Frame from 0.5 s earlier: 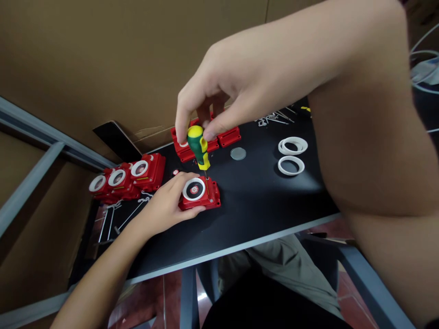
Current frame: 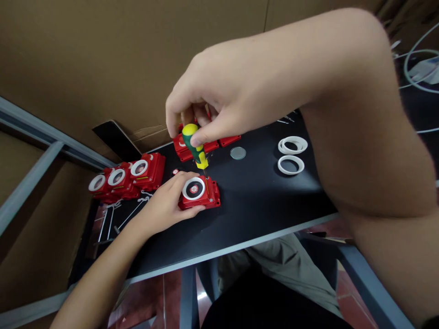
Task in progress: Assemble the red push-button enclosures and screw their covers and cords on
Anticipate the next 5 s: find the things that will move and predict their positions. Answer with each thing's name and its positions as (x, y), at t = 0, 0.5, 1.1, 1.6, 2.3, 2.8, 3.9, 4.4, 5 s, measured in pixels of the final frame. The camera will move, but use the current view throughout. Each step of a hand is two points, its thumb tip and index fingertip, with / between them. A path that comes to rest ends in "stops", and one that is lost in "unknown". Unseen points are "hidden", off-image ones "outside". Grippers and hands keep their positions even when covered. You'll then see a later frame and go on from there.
green and yellow screwdriver: (197, 151) (197, 151) (200, 160) (195, 146) (196, 148) (196, 151) (195, 154) (194, 157) (198, 155)
right hand: (200, 131)/(177, 137) (190, 141)/(192, 143) (172, 146)/(193, 140) (183, 114)/(200, 117) (202, 128)/(175, 141) (202, 133)/(175, 142) (201, 141)/(193, 139) (192, 148)/(195, 140) (195, 140)/(213, 133)

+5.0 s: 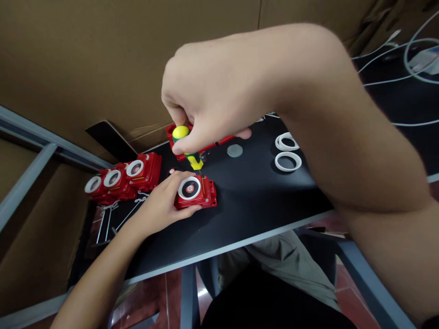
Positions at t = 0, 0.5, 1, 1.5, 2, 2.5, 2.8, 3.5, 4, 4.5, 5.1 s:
red push-button enclosure with white ring: (195, 192) (196, 193) (195, 193) (192, 191) (199, 199) (199, 198) (201, 198) (199, 196) (182, 189) (179, 184) (179, 184)
green and yellow screwdriver: (191, 155) (191, 152) (212, 130) (204, 161) (204, 170) stops
white cord: hidden hidden hidden hidden hidden hidden (259, 111) (266, 66) (204, 170) (194, 195) (195, 195)
left hand: (200, 206)/(195, 178) (200, 206)/(194, 178) (193, 208)/(193, 178) (192, 204)/(186, 176) (200, 213)/(199, 186) (199, 213)/(200, 185) (200, 212)/(198, 184) (199, 210)/(197, 182) (190, 198)/(183, 173) (190, 199)/(192, 194) (185, 196)/(189, 193)
right hand: (187, 141)/(205, 133) (185, 133)/(200, 122) (209, 124)/(218, 113) (213, 168)/(214, 156) (238, 97)/(247, 107) (263, 105)/(271, 110) (256, 118)/(265, 115) (288, 35)/(285, 39) (199, 169)/(203, 167) (191, 195)/(193, 189) (192, 192)/(189, 192)

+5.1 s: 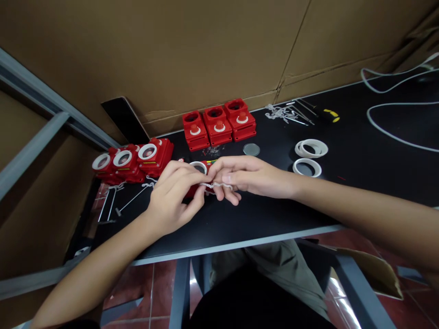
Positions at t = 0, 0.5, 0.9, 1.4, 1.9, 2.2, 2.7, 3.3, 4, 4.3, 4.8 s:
white cord: (215, 186) (206, 165) (234, 122) (229, 135) (204, 176) (212, 188) (220, 188) (236, 202) stops
left hand: (202, 185)/(210, 183) (187, 175)/(197, 173) (187, 165)/(198, 163) (191, 176)/(203, 162) (211, 192)/(215, 172) (209, 185)/(205, 174) (210, 181)/(204, 183) (215, 189)/(210, 195) (210, 192)/(210, 196) stops
right hand: (216, 182)/(208, 182) (223, 152)/(222, 152) (274, 87)/(282, 78) (259, 97)/(262, 100) (220, 187)/(213, 177) (215, 201)/(219, 199) (224, 200)/(233, 196) (249, 123)/(266, 136) (284, 111)/(287, 108) (286, 111)/(288, 111) (277, 111)/(283, 108)

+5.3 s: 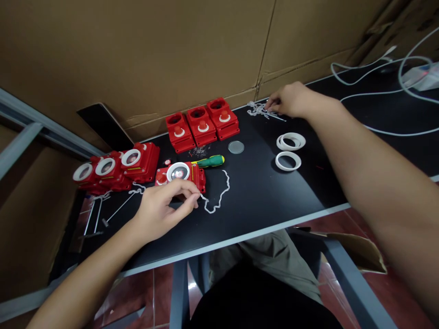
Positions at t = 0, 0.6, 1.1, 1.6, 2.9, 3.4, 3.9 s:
white cord: (219, 201) (220, 201) (212, 198) (192, 188) (201, 196) (202, 199) (198, 193)
small metal screw: hidden hidden (226, 124) (197, 195) stops
left hand: (196, 195)/(197, 199) (196, 195)/(196, 199) (195, 187)/(190, 190) (195, 188)/(192, 191) unknown
right hand: (262, 113)/(266, 108) (262, 112)/(268, 110) (223, 133)/(226, 124) (199, 201)/(199, 196) (201, 198)/(205, 193) (201, 197)/(208, 197) (202, 196)/(208, 198)

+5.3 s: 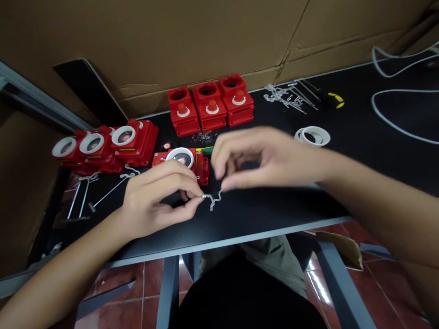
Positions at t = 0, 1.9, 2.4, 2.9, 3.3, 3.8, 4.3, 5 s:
red push-button enclosure with white ring: (184, 164) (184, 164) (184, 164) (184, 164) (184, 164) (184, 164) (182, 163) (172, 150)
green and yellow screwdriver: (206, 151) hidden hidden (243, 132) (238, 140) (241, 139) (266, 128) (258, 129)
white cord: (213, 201) (215, 185) (215, 185) (211, 181) (209, 181) (213, 184) (221, 182) (217, 181)
small metal screw: (204, 196) (191, 175) (191, 175) (181, 161) (176, 156) (188, 157) (214, 156) (207, 154)
left hand: (201, 193)/(201, 199) (192, 174)/(191, 178) (213, 176)/(199, 177) (180, 160)/(179, 167) (175, 157)/(175, 159) (176, 168)/(176, 151) (185, 184)/(181, 145) (187, 175)/(168, 133)

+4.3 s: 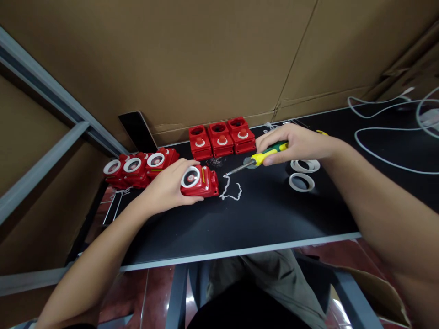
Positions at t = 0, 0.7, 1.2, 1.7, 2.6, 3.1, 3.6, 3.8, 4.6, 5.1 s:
red push-button enclosure with white ring: (200, 181) (194, 170) (197, 172) (193, 168) (192, 169) (192, 168) stops
green and yellow screwdriver: (264, 156) (259, 157) (257, 159) (254, 158) (248, 155) (249, 156) (245, 158) (247, 156) (245, 144) (246, 146)
white cord: (230, 196) (228, 196) (227, 196) (224, 196) (223, 190) stops
small metal screw: (225, 175) (219, 174) (219, 176) (215, 170) (212, 166) stops
left hand: (201, 198)/(199, 167) (204, 189)/(193, 158) (206, 192)/(196, 160) (202, 185)/(192, 157) (195, 177)/(191, 154) stops
right hand: (259, 169)/(257, 164) (255, 168)/(253, 164) (252, 170)/(252, 165) (252, 168)/(251, 155) (239, 147)/(247, 153) (245, 170)/(249, 155) (236, 151)/(239, 156) (238, 163)/(242, 154) (241, 153)/(247, 139) (254, 151)/(251, 138)

